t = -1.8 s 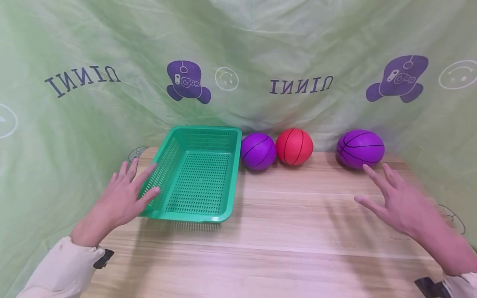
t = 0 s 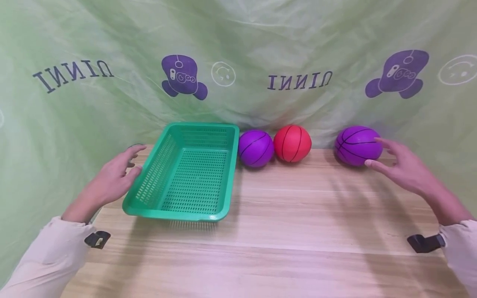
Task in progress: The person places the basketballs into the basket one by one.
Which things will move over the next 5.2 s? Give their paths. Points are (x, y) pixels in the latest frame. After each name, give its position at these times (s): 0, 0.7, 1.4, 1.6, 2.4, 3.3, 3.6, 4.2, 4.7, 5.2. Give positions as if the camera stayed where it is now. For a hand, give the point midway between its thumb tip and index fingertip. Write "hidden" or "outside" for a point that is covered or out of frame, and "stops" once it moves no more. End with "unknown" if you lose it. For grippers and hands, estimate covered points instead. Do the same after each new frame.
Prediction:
left hand: (141, 156) (145, 153) (145, 159) (145, 160) (145, 163) stops
right hand: (373, 150) (382, 144) (387, 147) (388, 147) (398, 142) (388, 140) (385, 140) (378, 133) (370, 134) (364, 137)

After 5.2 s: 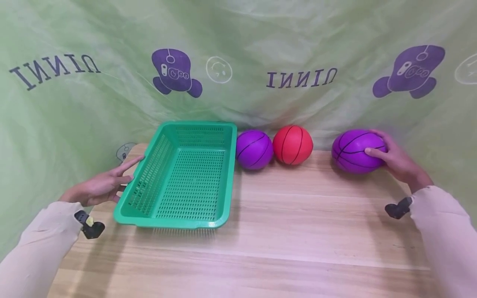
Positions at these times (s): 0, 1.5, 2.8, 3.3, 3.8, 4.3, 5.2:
purple basketball: (359, 151) (336, 164) (302, 162) (276, 166) (249, 171) (223, 179) (191, 199)
right hand: (370, 140) (347, 154) (309, 151) (281, 154) (257, 159) (233, 163) (195, 188)

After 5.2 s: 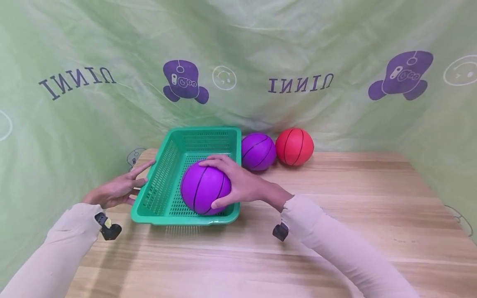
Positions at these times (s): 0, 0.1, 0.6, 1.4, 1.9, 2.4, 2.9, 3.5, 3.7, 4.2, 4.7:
purple basketball: (206, 188) (205, 189) (205, 191) (205, 193) (207, 191) (186, 164) stops
right hand: (205, 185) (203, 188) (201, 191) (199, 197) (203, 187) (216, 178) (239, 167) (270, 160) (281, 155) (300, 154) (316, 156)

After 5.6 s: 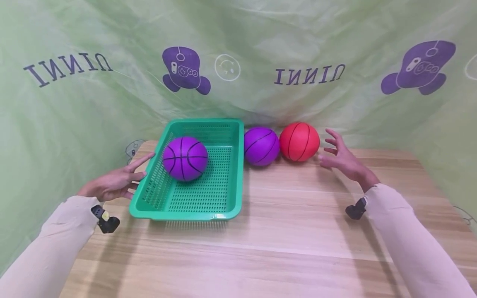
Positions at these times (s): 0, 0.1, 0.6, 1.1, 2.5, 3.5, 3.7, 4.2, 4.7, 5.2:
red basketball: (300, 142) (300, 142) (300, 142) (300, 140) (307, 147) (271, 153) (258, 155) (221, 171) (208, 186) (207, 188)
right hand: (325, 144) (323, 143) (311, 135) (306, 136) (316, 142) (278, 147) (264, 151) (223, 170) (207, 193) (205, 196)

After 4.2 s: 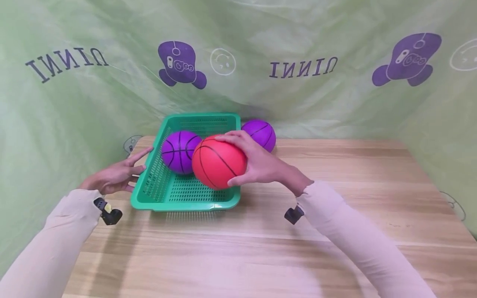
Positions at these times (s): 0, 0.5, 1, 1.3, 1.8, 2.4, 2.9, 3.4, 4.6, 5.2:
red basketball: (219, 162) (207, 178) stops
right hand: (220, 161) (205, 185) (203, 188) (202, 189) (203, 187) (220, 160) (243, 153) (272, 148) (266, 134) (261, 132)

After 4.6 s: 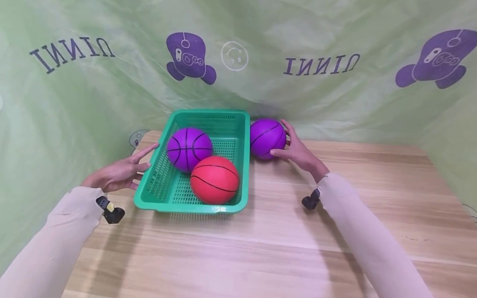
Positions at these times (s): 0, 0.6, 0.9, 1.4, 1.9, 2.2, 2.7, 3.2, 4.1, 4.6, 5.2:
purple basketball: (267, 139) (267, 137) (269, 138) (277, 134) (267, 127) (254, 124) (231, 122) (224, 123) (221, 127) (222, 132) (222, 132)
right hand: (277, 135) (271, 132) (272, 133) (281, 131) (271, 123) (258, 119) (233, 119) (223, 122) (220, 123) stops

